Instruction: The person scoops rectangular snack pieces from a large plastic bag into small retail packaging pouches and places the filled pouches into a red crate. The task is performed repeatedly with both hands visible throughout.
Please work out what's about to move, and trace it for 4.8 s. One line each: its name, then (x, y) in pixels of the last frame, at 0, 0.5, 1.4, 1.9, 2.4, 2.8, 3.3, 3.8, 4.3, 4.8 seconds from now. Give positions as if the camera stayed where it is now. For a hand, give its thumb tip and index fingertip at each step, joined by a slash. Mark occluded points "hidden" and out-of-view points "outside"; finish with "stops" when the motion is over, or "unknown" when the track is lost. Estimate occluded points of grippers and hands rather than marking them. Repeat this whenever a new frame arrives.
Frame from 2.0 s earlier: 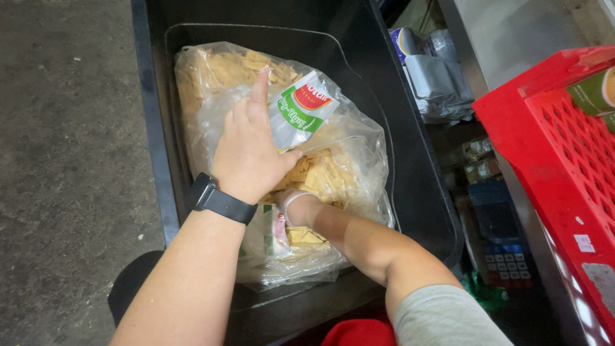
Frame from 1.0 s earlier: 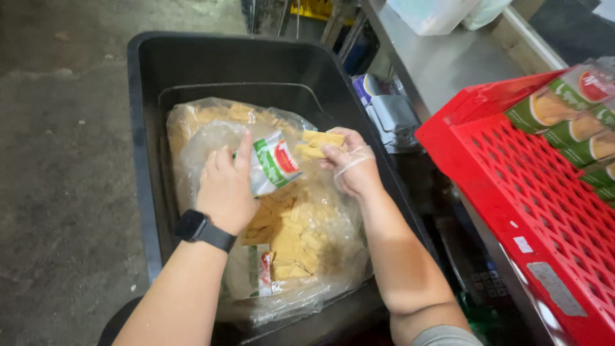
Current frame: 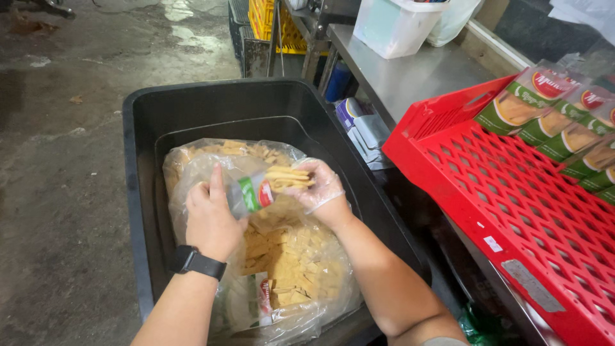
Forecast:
green and clear retail pouch: (246, 195) (246, 196) (241, 188) (242, 189) (243, 194) (239, 188) (235, 187) (234, 187) (236, 183) (243, 192)
handful of rectangular snack pieces: (288, 178) (300, 170) (304, 164) (316, 156) (305, 169) (306, 169) (305, 170) (304, 181) (292, 195) (291, 191)
left hand: (246, 219)/(215, 165) (215, 202)/(208, 168) (214, 185)/(218, 175) (213, 185)/(215, 172) (216, 186)/(220, 171) (210, 184)/(211, 173) (209, 185)/(210, 173) (211, 183)/(212, 172) (213, 185)/(212, 174) (223, 190)/(225, 176)
right hand: (289, 192)/(299, 171) (300, 177)/(308, 163) (312, 170)/(315, 158) (328, 163)/(326, 152) (319, 170)/(317, 159) (320, 170)/(319, 158) (316, 173)/(314, 162) (317, 181)/(315, 167) (304, 199)/(303, 179) (302, 194)/(302, 177)

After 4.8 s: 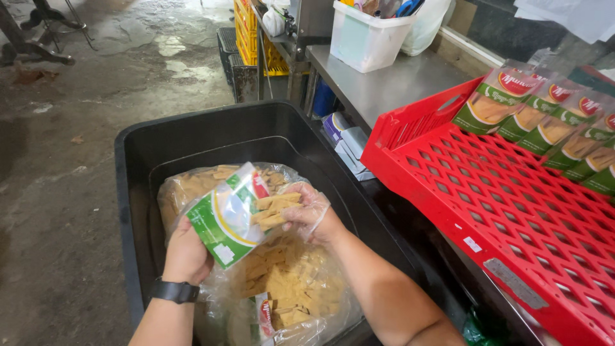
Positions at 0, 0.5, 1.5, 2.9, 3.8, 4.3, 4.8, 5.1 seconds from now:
green and clear retail pouch: (229, 215) (240, 222) (284, 299) (258, 278) (262, 261) (255, 256) (245, 276) (237, 245)
handful of rectangular snack pieces: (275, 210) (270, 217) (274, 266) (274, 237) (269, 221) (273, 213) (265, 229) (267, 230)
left hand: (209, 215)/(211, 202) (202, 229)/(194, 197) (264, 255)/(268, 241) (251, 244)/(250, 242) (252, 251)/(252, 246) (238, 248)/(248, 243) (241, 247)/(244, 243) (246, 244)/(249, 240)
right hand: (286, 212)/(285, 195) (276, 225)/(277, 204) (289, 266)/(271, 246) (286, 236)/(278, 220) (279, 215)/(275, 208) (283, 209)/(282, 201) (269, 235)/(270, 217) (265, 246)/(268, 224)

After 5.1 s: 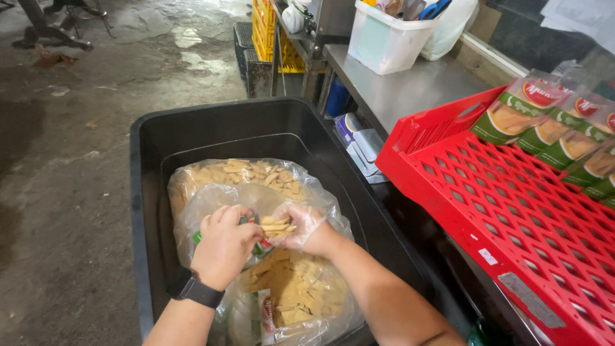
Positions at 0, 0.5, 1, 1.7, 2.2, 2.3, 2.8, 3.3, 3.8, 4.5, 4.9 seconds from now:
green and clear retail pouch: (246, 240) (237, 224) (254, 237) (256, 240) (253, 236) (257, 241) (257, 249) (259, 253) (250, 248) (263, 223) (259, 222)
handful of rectangular snack pieces: (276, 227) (272, 216) (274, 224) (266, 212) (266, 218) (267, 217) (273, 228) (271, 230) hidden hidden hidden
left hand: (256, 240)/(259, 236) (252, 229)/(255, 220) (255, 226)/(255, 220) (254, 223)/(254, 220) (255, 224)/(255, 220) (255, 224)/(255, 219) (249, 229)/(251, 227) (253, 233)/(255, 232) (253, 226)/(253, 221) (247, 218)/(259, 213) (256, 223)/(262, 209)
right hand: (273, 243)/(278, 222) (269, 236)/(278, 214) (279, 219)/(278, 208) (277, 230)/(281, 221) (270, 238)/(267, 213) (269, 234)/(266, 213) (290, 224)/(280, 215) (289, 227)/(270, 217) (277, 235)/(274, 209) (288, 215)/(289, 200) (287, 217)/(284, 207)

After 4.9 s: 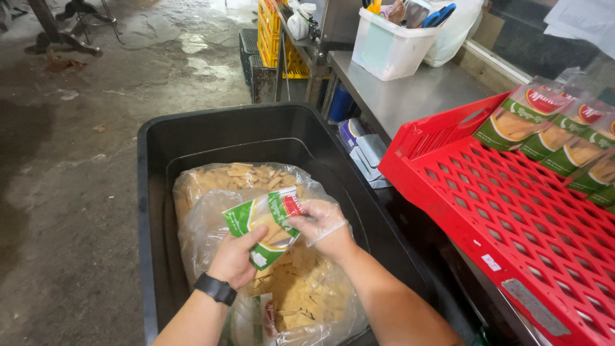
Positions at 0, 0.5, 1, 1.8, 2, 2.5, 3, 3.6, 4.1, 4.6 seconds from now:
green and clear retail pouch: (264, 226) (279, 212) (278, 217) (280, 216) (281, 233) (275, 220) (279, 230) (279, 230) (281, 229) (285, 232)
left hand: (261, 226)/(267, 213) (260, 226)/(254, 224) (261, 226)/(260, 236) (244, 225)/(250, 229) (252, 223)/(256, 221) (249, 218)/(258, 208) (260, 224)/(265, 216) (252, 219)/(264, 214) (259, 221)/(265, 215) (263, 224)/(269, 217)
right hand: (292, 221)/(289, 211) (300, 207)/(301, 209) (295, 213)/(295, 213) (305, 209)/(304, 213) (308, 213)/(302, 213) (310, 220)/(301, 211) (296, 230)/(287, 222) (309, 225)/(302, 218) stops

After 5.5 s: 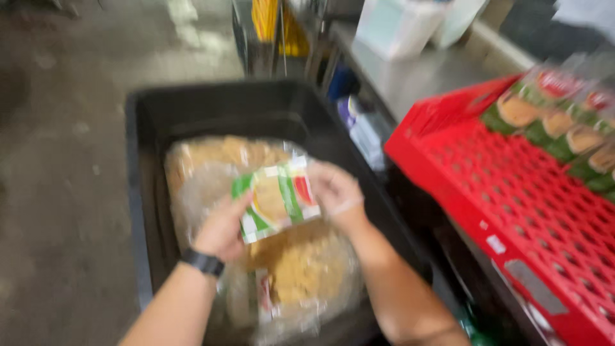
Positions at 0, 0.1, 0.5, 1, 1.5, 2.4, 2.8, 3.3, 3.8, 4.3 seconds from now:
green and clear retail pouch: (275, 198) (269, 188) (286, 203) (288, 208) (276, 191) (250, 172) (250, 173) (243, 171) (233, 173) (260, 198)
few rectangular snack pieces: hidden hidden hidden hidden hidden hidden hidden hidden (294, 220) (314, 184)
left hand: (251, 191)/(261, 181) (244, 186)/(256, 176) (263, 197)/(267, 187) (269, 204)/(270, 192) (254, 189)/(258, 178) (228, 177)/(233, 165) (228, 178)/(231, 167) (222, 177)/(225, 164) (213, 177)/(214, 165) (239, 197)/(239, 185)
right hand: (314, 187)/(313, 173) (321, 183)/(320, 170) (309, 195)/(305, 181) (313, 203)/(313, 198) (327, 181)/(318, 178) (284, 280)/(283, 275) (294, 290)/(290, 287) (297, 269)/(294, 265) (305, 212)/(301, 205) (329, 179)/(324, 175)

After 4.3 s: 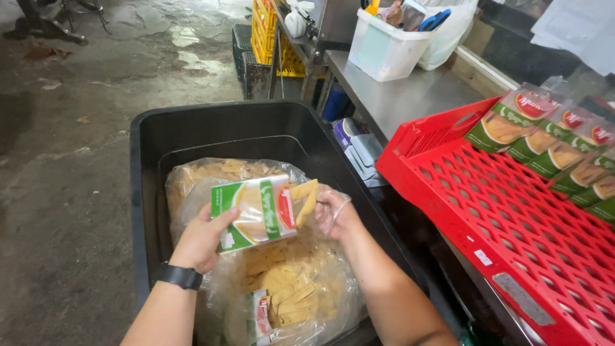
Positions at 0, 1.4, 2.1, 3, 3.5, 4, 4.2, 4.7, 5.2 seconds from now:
green and clear retail pouch: (254, 212) (270, 220) (272, 223) (273, 218) (290, 211) (568, 144) (535, 201) (537, 142) (534, 132)
left hand: (234, 211)/(234, 201) (250, 217)/(253, 206) (259, 224)/(256, 208) (267, 224)/(252, 207) (282, 234)/(264, 198) (273, 244)/(256, 210) (272, 250)/(255, 214) (248, 245)/(228, 215) (249, 241)/(229, 213)
right hand: (319, 194)/(315, 190) (312, 199)/(305, 191) (294, 211)/(289, 203) (291, 218)/(284, 207) (313, 200)/(311, 200) outside/(595, 128) (584, 207)/(563, 191) (578, 136)/(574, 123) (487, 168)/(500, 155)

